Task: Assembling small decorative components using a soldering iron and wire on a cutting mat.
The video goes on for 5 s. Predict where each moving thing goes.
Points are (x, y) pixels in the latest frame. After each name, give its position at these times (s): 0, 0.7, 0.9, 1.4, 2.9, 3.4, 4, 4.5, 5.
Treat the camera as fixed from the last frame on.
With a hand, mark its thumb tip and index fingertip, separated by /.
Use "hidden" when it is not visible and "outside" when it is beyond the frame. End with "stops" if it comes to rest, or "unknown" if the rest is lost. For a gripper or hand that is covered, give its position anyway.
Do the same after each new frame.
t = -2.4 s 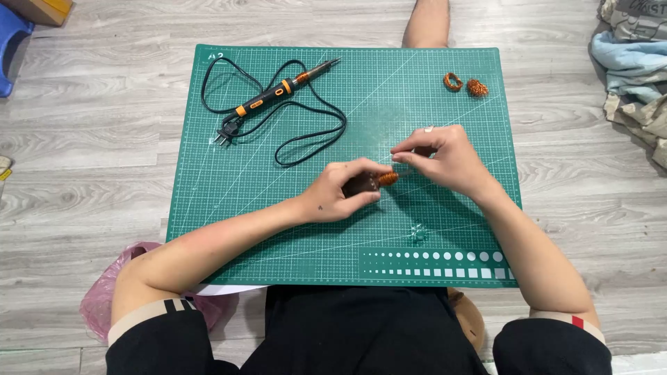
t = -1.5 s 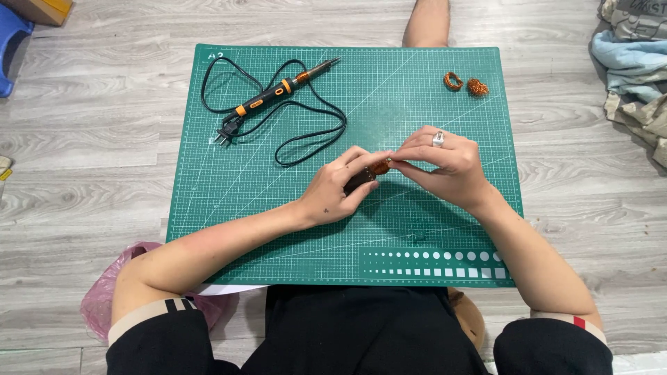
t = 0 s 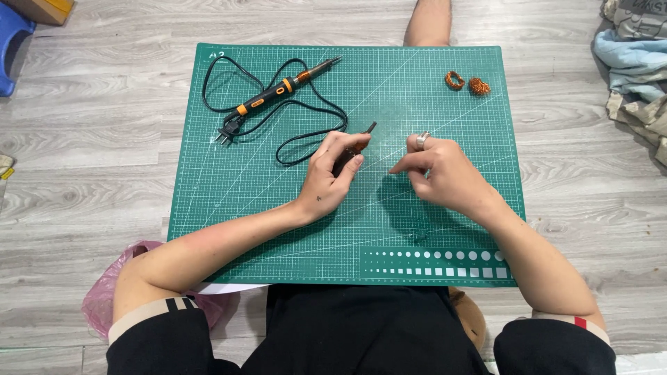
dark brown motor armature: (345, 158) (364, 192) (364, 191) (348, 163) (354, 169) (358, 172) (357, 169) stops
oval copper wire coil: (359, 145) (392, 190) (392, 187) (367, 147) (378, 160) (382, 162) (381, 159) stops
left hand: (359, 152)/(371, 136) (381, 203)/(383, 141) (385, 202)/(396, 171) (366, 160)/(367, 136) (369, 170)/(382, 149) (374, 172)/(383, 155) (370, 162)/(383, 151) (381, 179)/(378, 148) (380, 172)/(380, 148)
right hand: (412, 165)/(399, 175) (400, 146)/(395, 145) (393, 156)/(400, 171) (391, 153)/(392, 163) (390, 161)/(381, 149) (392, 167)/(383, 150) (390, 170)/(386, 150) (387, 167)/(384, 147) (386, 165)/(382, 147)

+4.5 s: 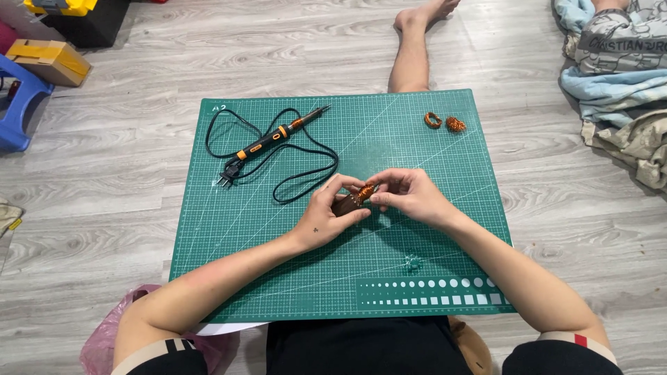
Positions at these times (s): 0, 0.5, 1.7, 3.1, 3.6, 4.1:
dark brown motor armature: (345, 205) (343, 203) (347, 206) (361, 206) (366, 197) (365, 199)
oval copper wire coil: (365, 193) (364, 192) (364, 192) (377, 218) (383, 209) (379, 212)
left hand: (368, 213)/(364, 184) (367, 206)/(365, 184) (367, 214)/(365, 186) (354, 210)/(374, 200) (353, 208)/(367, 183) (353, 209)/(365, 184)
right hand: (373, 201)/(369, 183) (373, 199)/(368, 183) (369, 197)/(369, 191) (401, 200)/(369, 187) (388, 224)/(386, 208) (389, 216)/(392, 214)

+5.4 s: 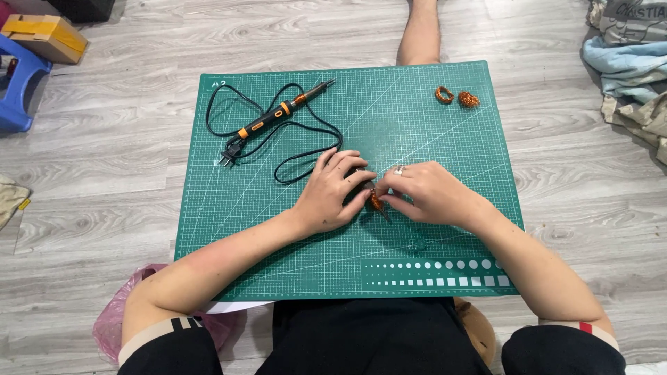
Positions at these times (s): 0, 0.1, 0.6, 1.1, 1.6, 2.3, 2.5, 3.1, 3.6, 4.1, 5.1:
dark brown motor armature: (367, 187) (366, 192) (356, 183) (358, 185) (363, 186) (362, 184) (364, 183) (365, 184) (368, 179) (369, 178) (359, 170)
oval copper wire coil: (376, 203) (374, 204) (374, 193) (374, 181) (378, 183) (376, 181) (378, 182) (381, 183) (384, 178) (388, 177) (416, 153)
left hand: (371, 192)/(373, 176) (366, 204)/(377, 184) (370, 190)/(379, 181) (369, 187)/(380, 176) (368, 188)/(384, 176) (372, 191)/(366, 172) (375, 192)/(367, 171) (373, 192)/(370, 173) (378, 189)/(371, 166) (377, 186)/(373, 165) (367, 178)/(367, 158)
right hand: (383, 195)/(387, 194) (382, 195)/(385, 193) (379, 195)/(384, 196) (391, 169)/(388, 150) (374, 196)/(370, 178) (374, 186)/(381, 179) (376, 184)/(382, 181) (380, 187)/(386, 180) (383, 183)/(390, 179) (386, 180)/(393, 175) (416, 161)/(420, 152)

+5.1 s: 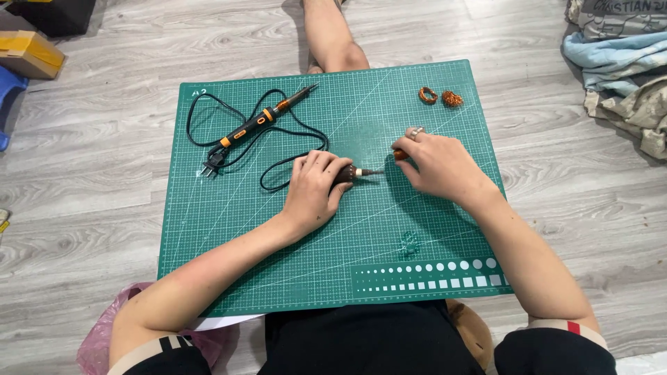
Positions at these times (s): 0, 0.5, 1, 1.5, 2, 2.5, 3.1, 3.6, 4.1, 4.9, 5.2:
dark brown motor armature: (344, 174) (347, 193) (342, 188) (340, 189) (339, 186) (338, 188) (336, 190) (336, 190) (330, 183) stops
oval copper wire coil: (400, 154) (388, 167) (380, 167) (379, 167) (378, 169) (376, 167) (377, 168) (376, 169) (369, 172) (364, 178) (366, 178)
left hand: (352, 181)/(351, 161) (347, 199)/(358, 195) (354, 185)/(343, 178) (350, 188)/(343, 181) (341, 200)/(354, 186) (337, 200)/(358, 178) (342, 198)/(358, 192) (346, 197)/(357, 190) (348, 190)/(355, 186) (345, 179)/(349, 179) (348, 181)/(352, 182)
right hand: (401, 162)/(404, 153) (390, 175)/(388, 160) (384, 177)/(379, 158) (383, 170)/(377, 150) (383, 168)/(372, 158) (402, 149)/(388, 151) (384, 170)/(379, 152) (379, 175)/(376, 156) (368, 180)/(362, 163) (365, 179)/(363, 175) (365, 181)/(361, 177)

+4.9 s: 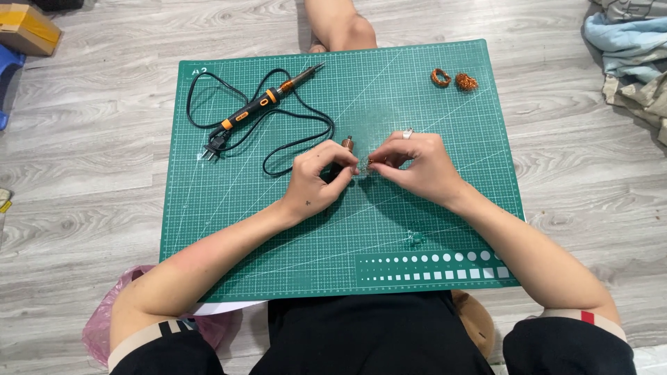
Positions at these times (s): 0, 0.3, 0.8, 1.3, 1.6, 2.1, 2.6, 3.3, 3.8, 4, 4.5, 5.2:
dark brown motor armature: (338, 167) (338, 167) (338, 167) (338, 167) (338, 167) (338, 167) (338, 167) (338, 167) (339, 169) (337, 168) (342, 153) (352, 170)
oval copper wire coil: (374, 164) (377, 164) (375, 167) (381, 159) (392, 153) (402, 140) stops
left hand: (354, 164)/(357, 164) (356, 167)/(360, 167) (366, 182)/(361, 169) (355, 163)/(357, 165) (349, 160)/(353, 161) (349, 159)/(360, 152) (353, 163)/(362, 155) (360, 168)/(366, 165) (352, 186)/(337, 145) (340, 181)/(335, 153) (348, 159)/(359, 157) (347, 163)/(365, 158)
right hand: (375, 164)/(372, 160) (375, 166)/(370, 162) (376, 166)/(372, 161) (386, 158)/(379, 153) (404, 142)/(395, 135) (424, 125)/(416, 119) (443, 118)/(434, 113) (369, 173)/(354, 152) (374, 169)/(375, 167) (372, 164)/(372, 164) (375, 160)/(376, 164) (367, 168)/(370, 172)

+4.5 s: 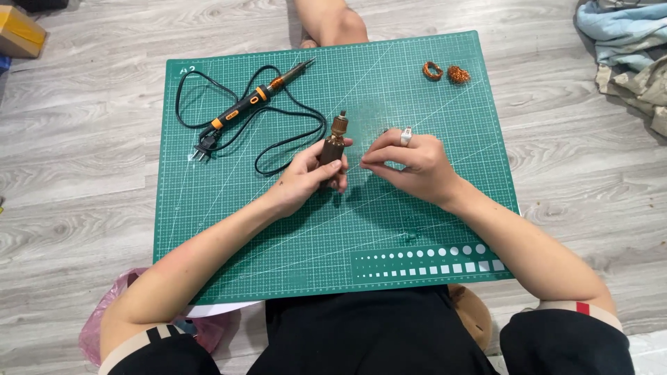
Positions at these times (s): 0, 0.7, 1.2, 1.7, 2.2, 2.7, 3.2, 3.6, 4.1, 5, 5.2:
dark brown motor armature: (332, 151) (342, 169) (341, 171) (340, 172) (340, 172) (337, 172) (341, 187) (349, 197) (336, 183) (333, 171) (333, 171)
left hand: (340, 157)/(351, 155) (339, 161)/(358, 156) (343, 163)/(356, 167) (347, 164)/(355, 169) (346, 164)/(354, 165) (350, 171)/(355, 171) (359, 191)/(360, 184) (363, 203)/(358, 194) (349, 184)/(341, 181) (343, 173)/(348, 172) (345, 173)/(349, 172)
right hand: (367, 158)/(367, 162) (359, 166)/(362, 169) (362, 166)/(364, 169) (360, 167)/(364, 171) (363, 167)/(365, 171) (364, 173)/(367, 175) (375, 175)/(365, 175) (370, 170)/(373, 168) (356, 181)/(365, 180) (364, 178)/(356, 181) (366, 179)/(356, 181)

